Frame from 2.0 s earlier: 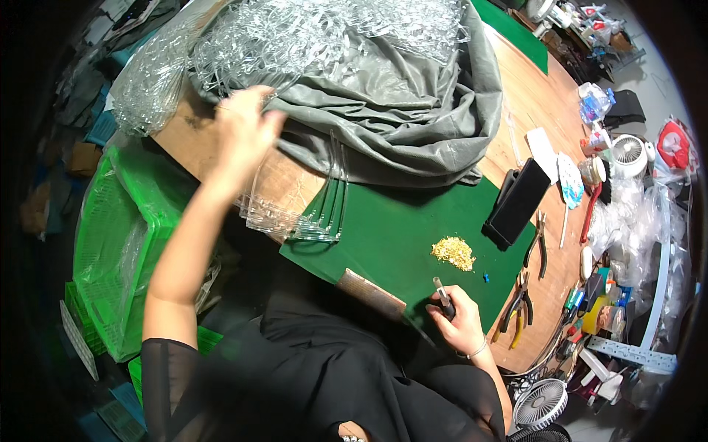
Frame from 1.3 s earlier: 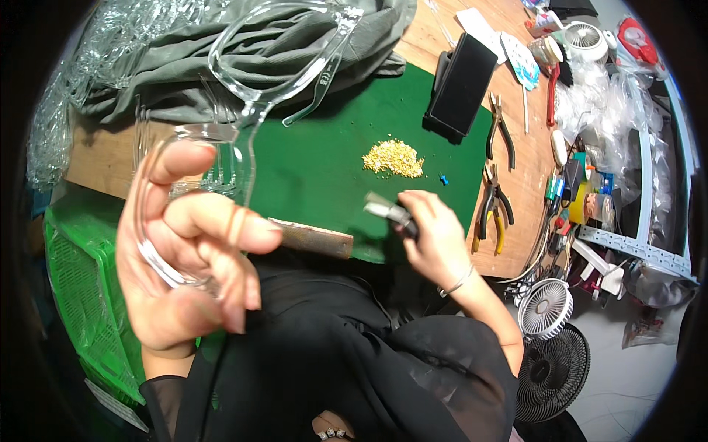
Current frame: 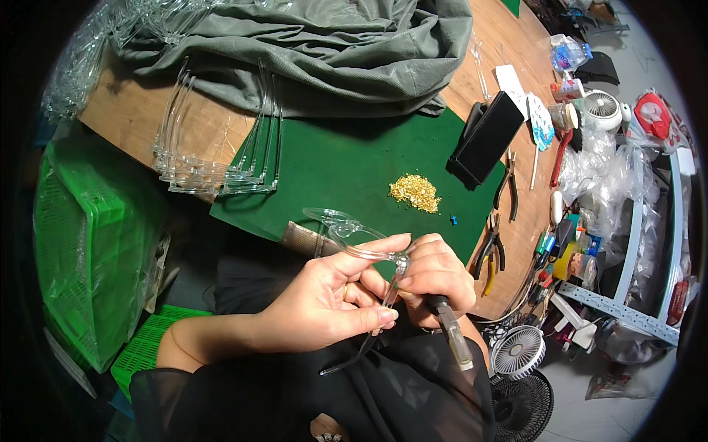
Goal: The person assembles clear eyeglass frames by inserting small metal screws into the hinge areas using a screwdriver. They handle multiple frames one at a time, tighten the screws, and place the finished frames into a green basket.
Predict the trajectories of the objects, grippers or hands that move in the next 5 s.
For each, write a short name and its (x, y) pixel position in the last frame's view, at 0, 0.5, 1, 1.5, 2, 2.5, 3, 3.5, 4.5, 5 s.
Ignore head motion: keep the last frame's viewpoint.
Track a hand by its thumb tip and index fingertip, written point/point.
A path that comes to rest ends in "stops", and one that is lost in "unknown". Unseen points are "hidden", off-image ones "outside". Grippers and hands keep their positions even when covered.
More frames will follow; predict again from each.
clear plastic eyeglass frame: (346, 230) (354, 231) (357, 230) (357, 228) (361, 231) (373, 229) (372, 222) (345, 200) (325, 209) (344, 229)
black-handled pliers with white padded jaws: (446, 318) (457, 315) (455, 318) (419, 297) (412, 308) (409, 319) (408, 314) (413, 264) (404, 208) (447, 321)
left hand: (385, 320)/(396, 239) (388, 330)/(406, 248) (384, 332)/(405, 253) (374, 329)/(400, 261) (377, 332)/(408, 270) (388, 350)/(422, 294) (387, 332)/(415, 285) (383, 324)/(395, 239) (375, 305)/(380, 222) (388, 322)/(400, 246)
right hand: (384, 286)/(401, 282) (392, 301)/(408, 287) (391, 308)/(406, 287) (414, 302)/(410, 274) (410, 309)/(403, 278) (405, 309)/(409, 289) (405, 303)/(411, 290) (408, 272)/(412, 240) (399, 216)/(408, 206) (393, 289)/(407, 285)

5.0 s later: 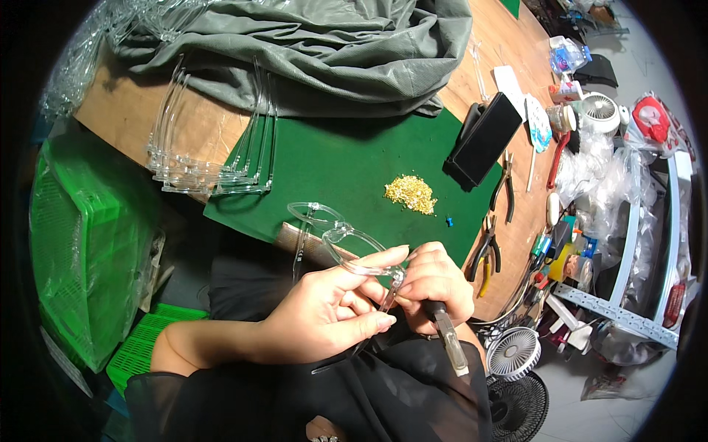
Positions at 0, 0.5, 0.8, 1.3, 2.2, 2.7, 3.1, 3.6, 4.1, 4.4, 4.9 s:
clear plastic eyeglass frame: (337, 232) (349, 241) (349, 241) (330, 219) (326, 225) (342, 236) (349, 238) (348, 235) (352, 235) (353, 236) (368, 234)
black-handled pliers with white padded jaws: (441, 325) (448, 332) (451, 327) (406, 218) (444, 231) (445, 327) (453, 326) (459, 324) (415, 306) (410, 311) (407, 324)
left hand: (382, 326)/(394, 249) (385, 339)/(401, 259) (384, 340)/(401, 260) (371, 317)/(377, 234) (373, 320)/(379, 240) (383, 329)/(397, 251) (384, 340)/(403, 259) (378, 337)/(398, 261) (374, 336)/(397, 272) (377, 337)/(403, 278) (384, 348)/(415, 300)
right hand: (387, 293)/(401, 289) (387, 309)/(401, 298) (386, 308)/(402, 299) (404, 224)/(410, 217) (413, 239)/(416, 233) (383, 296)/(397, 292) (386, 310)/(399, 297) (404, 317)/(412, 289) (406, 311)/(404, 283) (406, 314)/(402, 285) (398, 313)/(406, 294)

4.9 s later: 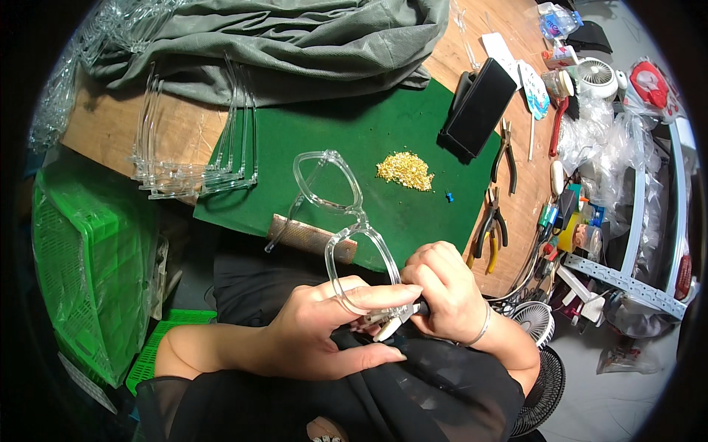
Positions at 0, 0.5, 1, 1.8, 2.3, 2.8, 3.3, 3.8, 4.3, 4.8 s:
clear plastic eyeglass frame: (358, 219) (360, 212) (353, 211) (373, 193) (390, 188) (387, 190) (397, 196) (399, 201) (413, 222) (430, 242)
black-handled pliers with white padded jaws: (410, 311) (407, 307) (404, 288) (406, 194) (452, 283) (446, 309) (447, 312) (424, 287) (411, 296) (410, 303)
left hand: (385, 339)/(414, 287) (390, 331)/(409, 287) (393, 337)/(401, 271) (376, 315)/(378, 302) (380, 294)/(340, 174) (371, 293)/(339, 182) (376, 300)/(350, 187) (391, 325)/(339, 185) (396, 337)/(372, 219) (403, 334)/(394, 259)
right hand: (400, 299)/(406, 279) (401, 295)/(404, 275) (403, 285)/(397, 250) (398, 206)/(408, 200) (398, 274)/(404, 271) (376, 298)/(391, 285) (378, 306)/(392, 289) (419, 288)/(412, 257) (416, 298)/(401, 261) (411, 296)/(402, 267)

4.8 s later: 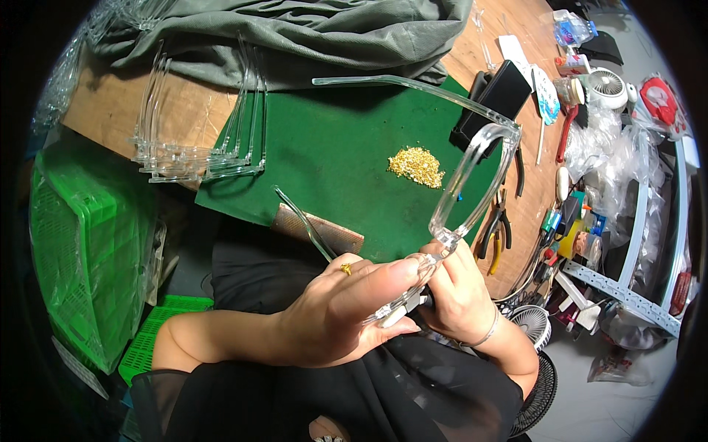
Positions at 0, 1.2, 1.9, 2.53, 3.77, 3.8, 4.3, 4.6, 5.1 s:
clear plastic eyeglass frame: (445, 241) (380, 183) (373, 173) (377, 186) (426, 200) (425, 201) (427, 203) (433, 211) (426, 205)
black-handled pliers with white padded jaws: (416, 301) (428, 247) (390, 213) (405, 196) (461, 319) (462, 318) (455, 321) (457, 314) (455, 322)
left hand: (409, 333)/(412, 257) (383, 307)/(302, 173) (355, 282)/(301, 144) (368, 305)/(321, 167) (394, 301)/(386, 200) (395, 302)/(388, 202) (393, 300)/(387, 199) (389, 299)/(403, 215) (395, 304)/(389, 202)
right hand: (417, 294)/(411, 264) (423, 260)/(420, 224) (400, 227)/(408, 182) (401, 205)/(408, 196) (392, 300)/(408, 288) (393, 300)/(408, 288) (390, 299)/(410, 291) (394, 297)/(409, 288) (388, 296)/(406, 291)

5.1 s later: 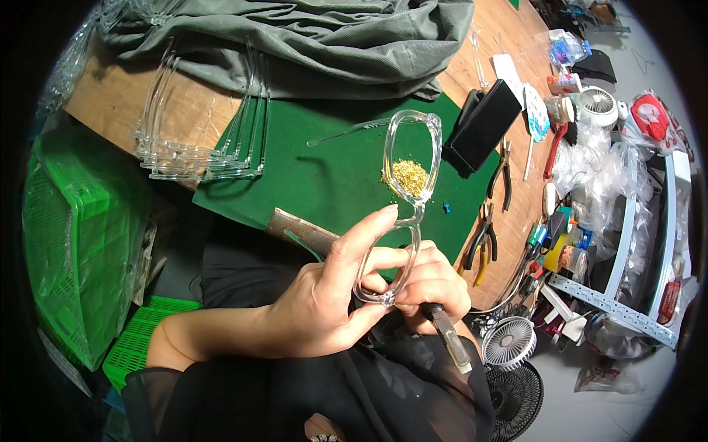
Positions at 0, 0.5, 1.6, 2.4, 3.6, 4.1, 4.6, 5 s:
clear plastic eyeglass frame: (417, 213) hidden (428, 236) (453, 256) (401, 177) (363, 188) (367, 282) (369, 309)
black-handled pliers with white padded jaws: (442, 325) (441, 323) (412, 304) (413, 305) (398, 250) (419, 212) (405, 210) (448, 305)
right hand: (378, 299)/(395, 295) (378, 302)/(391, 295) (408, 308)/(404, 282) (412, 305)/(411, 277) (399, 258)/(402, 222) (405, 222)/(414, 214) (398, 219)/(406, 213) (394, 275)/(414, 265)

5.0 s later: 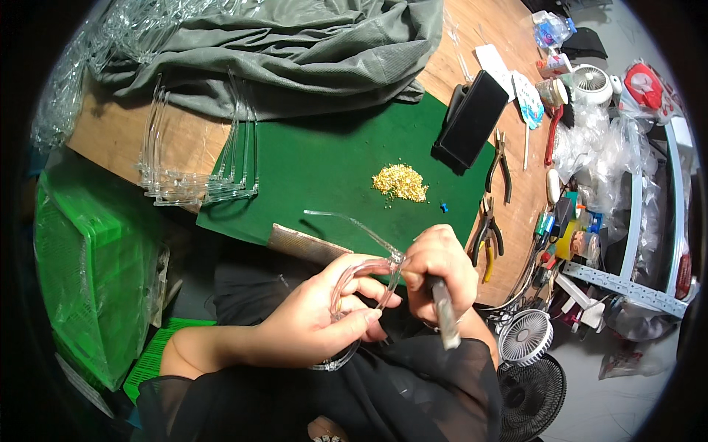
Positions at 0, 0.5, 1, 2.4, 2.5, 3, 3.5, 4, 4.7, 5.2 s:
clear plastic eyeglass frame: (365, 313) (370, 322) (371, 322) (358, 317) (355, 318) (357, 311) (327, 297) (355, 301) (371, 324) (372, 328)
black-handled pliers with white padded jaws: (442, 304) (456, 311) (465, 298) (416, 299) (416, 299) (413, 292) (394, 204) (420, 198) (457, 306) (465, 298)
left hand: (372, 317)/(385, 263) (375, 334)/(392, 279) (376, 335)/(393, 281) (372, 312)/(377, 281) (371, 314)/(376, 282) (372, 310)/(373, 271) (344, 305)/(344, 243) (364, 302)/(370, 255) (376, 335)/(389, 288) (378, 341)/(394, 294)
right hand: (387, 278)/(404, 267) (392, 286)/(404, 276) (402, 294)/(414, 273) (401, 324)/(395, 324) (401, 325)/(393, 322) (391, 315)/(400, 310) (391, 213)/(398, 207) (402, 211)/(406, 205) (394, 287)/(406, 278) (399, 298)/(410, 282)

